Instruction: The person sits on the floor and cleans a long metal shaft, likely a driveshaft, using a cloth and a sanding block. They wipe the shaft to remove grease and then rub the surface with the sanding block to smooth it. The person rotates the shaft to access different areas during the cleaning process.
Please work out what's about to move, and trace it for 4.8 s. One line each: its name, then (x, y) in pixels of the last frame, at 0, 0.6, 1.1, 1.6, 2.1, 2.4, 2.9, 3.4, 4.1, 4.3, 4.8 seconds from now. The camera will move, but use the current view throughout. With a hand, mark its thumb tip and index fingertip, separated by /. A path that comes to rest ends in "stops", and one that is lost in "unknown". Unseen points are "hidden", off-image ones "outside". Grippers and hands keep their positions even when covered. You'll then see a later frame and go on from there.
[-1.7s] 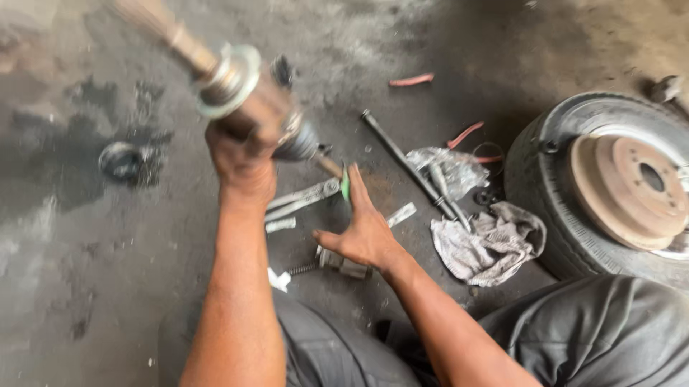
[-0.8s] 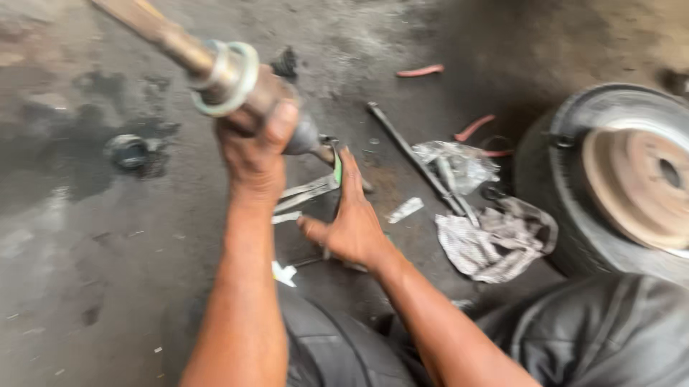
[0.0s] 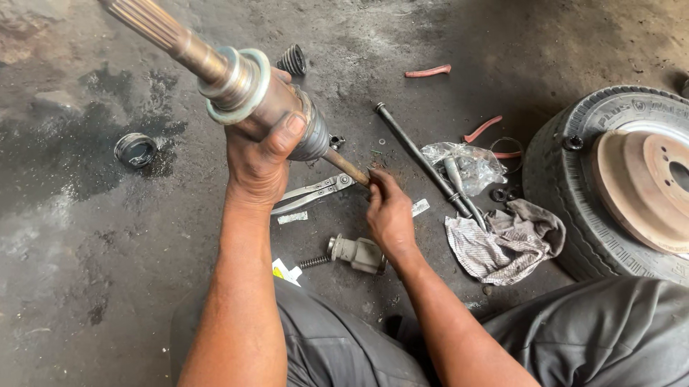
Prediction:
metal driveshaft with rubber boot: (267, 105) (270, 103) (267, 95) (271, 102) (270, 97) (269, 88) (285, 98) (297, 91) (265, 97) (269, 107) (278, 104)
green and red sandpaper piece: (371, 177) (360, 176) (350, 181) (350, 181) (351, 181) (342, 173) (351, 183) (370, 189) (353, 181) (366, 193) (334, 168)
left hand: (298, 126)/(277, 75) (295, 125)/(275, 74) (291, 117)/(272, 65) (292, 124)/(270, 66) (311, 119)/(272, 58) (304, 103)/(270, 66) (325, 116)/(287, 68) (335, 119)/(306, 73) (303, 120)/(280, 77) (308, 128)/(290, 74) (315, 122)/(286, 73)
right hand: (373, 184)/(376, 168) (326, 210)/(370, 158) (316, 217)/(369, 161) (319, 218)/(372, 159) (322, 226)/(369, 162) (321, 224)/(368, 155) (321, 234)/(367, 165) (328, 223)/(375, 160) (325, 228)/(367, 158) (328, 228)/(368, 160) (309, 227)/(357, 147)

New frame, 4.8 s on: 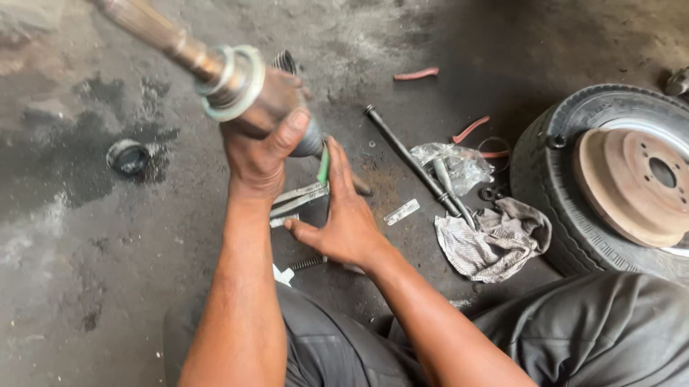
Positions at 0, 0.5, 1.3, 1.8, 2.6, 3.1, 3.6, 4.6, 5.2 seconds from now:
metal driveshaft with rubber boot: (264, 103) (234, 104) (253, 101) (248, 107) (261, 115) (275, 103) (259, 105) (235, 114) (248, 113)
green and red sandpaper piece: (324, 166) (334, 179) (322, 167) (343, 188) (345, 185) (342, 166) (346, 189) (352, 195) (356, 186)
left hand: (300, 120)/(272, 74) (264, 104)/(233, 73) (285, 111)/(244, 75) (280, 110)/(264, 83) (288, 126)/(282, 91) (288, 135)/(276, 82) (265, 122)/(244, 73) (279, 117)/(250, 83) (282, 113)/(246, 75)
right hand: (302, 224)/(346, 144) (298, 227)/(354, 156) (296, 218)/(346, 147) (310, 225)/(356, 160) (320, 225)/(355, 158) (321, 222)/(349, 152) (319, 223)/(352, 160) (324, 235)/(356, 165) (321, 223)/(365, 156)

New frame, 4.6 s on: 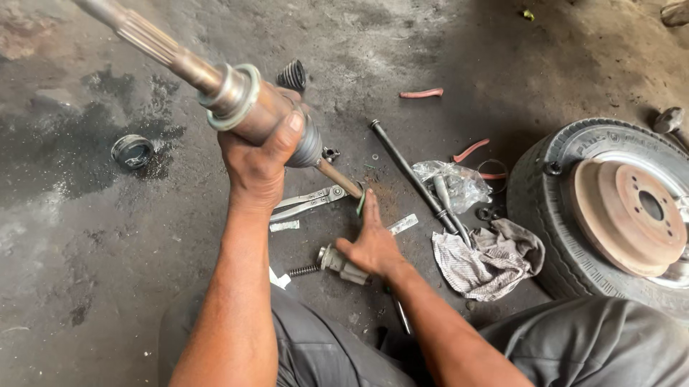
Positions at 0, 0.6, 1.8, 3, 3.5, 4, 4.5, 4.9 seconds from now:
metal driveshaft with rubber boot: (262, 114) (274, 114) (270, 108) (274, 108) (257, 92) (240, 105) (251, 105) (248, 105)
green and red sandpaper piece: (361, 202) (366, 193) (365, 195) (364, 195) (337, 167) (362, 180) (386, 182) (368, 188)
left hand: (305, 120)/(278, 85) (308, 117)/(274, 76) (308, 110)/(284, 78) (313, 111)/(283, 81) (290, 97)/(257, 69) (271, 104)/(241, 68) (280, 110)/(254, 71) (278, 111)/(249, 68)
right hand: (330, 240)/(366, 173) (329, 228)/(376, 165) (322, 231)/(377, 168) (335, 236)/(377, 173) (321, 226)/(364, 165) (368, 180)/(367, 172) (387, 190)/(387, 183) (358, 189)/(363, 172)

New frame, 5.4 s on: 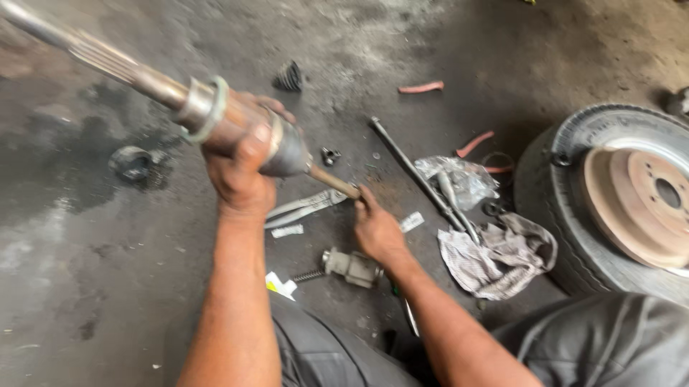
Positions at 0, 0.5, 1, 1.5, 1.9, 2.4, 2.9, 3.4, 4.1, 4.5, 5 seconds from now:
metal driveshaft with rubber boot: (235, 125) (256, 130) (267, 119) (280, 110) (244, 111) (259, 119) (267, 113) (277, 118) (258, 108) (264, 111) (269, 117)
green and red sandpaper piece: (361, 198) (368, 202) (358, 192) (357, 178) (370, 194) (363, 198) (352, 178) (358, 183) (358, 187) (354, 188) (359, 184)
left hand: (262, 128)/(247, 89) (277, 144)/(273, 91) (283, 138)/(258, 89) (290, 130)/(270, 80) (285, 119)/(245, 62) (292, 120)/(271, 87) (295, 133)/(284, 91) (300, 145)/(283, 88) (300, 122)/(263, 78) (301, 118)/(265, 75) (299, 132)/(275, 82)
right hand: (354, 196)/(357, 172) (361, 198)/(364, 174) (361, 207)/(370, 176) (363, 214)/(373, 174) (361, 210)/(372, 173) (359, 212)/(367, 172) (362, 208)/(367, 169) (360, 206)/(366, 168) (356, 208)/(366, 168) (352, 205)/(365, 165) (356, 211)/(366, 172)

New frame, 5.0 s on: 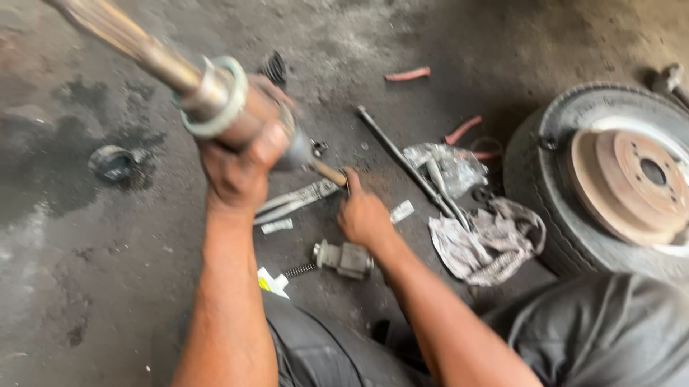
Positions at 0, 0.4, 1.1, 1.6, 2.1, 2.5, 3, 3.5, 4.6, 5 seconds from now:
metal driveshaft with rubber boot: (248, 118) (254, 126) (262, 132) (263, 136) (269, 137) (250, 120) (235, 115) (227, 105) (234, 100) (234, 103)
left hand: (279, 133)/(253, 83) (266, 152)/(267, 96) (279, 166)/(290, 111) (273, 171)/(284, 117) (272, 172)/(283, 119) (250, 159)/(260, 86) (241, 118)/(224, 68) (233, 121)/(227, 69) (253, 95)/(203, 63) (263, 105)/(236, 82)
right hand: (344, 210)/(353, 170) (348, 204)/(354, 169) (347, 207)/(353, 173) (343, 200)/(344, 169) (347, 206)/(343, 171) (343, 196)/(337, 166) (341, 209)/(345, 166) (339, 197)/(344, 159) (335, 207)/(358, 167) (319, 216)/(358, 160)

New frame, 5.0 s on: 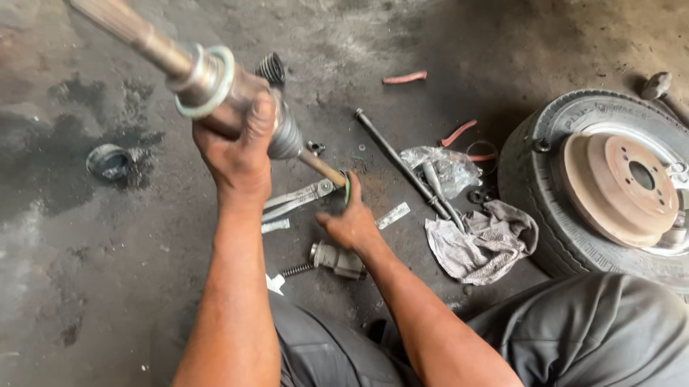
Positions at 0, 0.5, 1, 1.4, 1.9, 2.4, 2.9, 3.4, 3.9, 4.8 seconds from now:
metal driveshaft with rubber boot: (239, 102) (245, 121) (262, 129) (263, 126) (250, 131) (248, 119) (244, 118) (264, 129) (276, 143) (259, 131)
green and red sandpaper piece: (348, 188) (343, 185) (338, 194) (340, 192) (414, 280) (414, 280) (414, 280) hidden hidden hidden
dirty striped cloth: (481, 243) (481, 243) (481, 243) (481, 243) (481, 243) (320, 166) (343, 188) (353, 199) (341, 206) (306, 187)
left hand: (269, 105)/(241, 81) (263, 138)/(267, 93) (271, 155)/(279, 100) (269, 160)/(281, 107) (265, 152)/(266, 100) (270, 127)/(249, 84) (279, 128)/(260, 91) (287, 140)/(269, 98) (299, 146)/(282, 108) (287, 142)/(266, 98)
right hand: (318, 217)/(357, 161) (319, 220)/(343, 165) (322, 240)/(355, 175) (311, 222)/(344, 169) (446, 264)/(455, 207) (345, 187)/(344, 162) (334, 196)/(328, 174) (343, 204)/(337, 184) (354, 205)/(337, 172) (323, 190)/(328, 133)

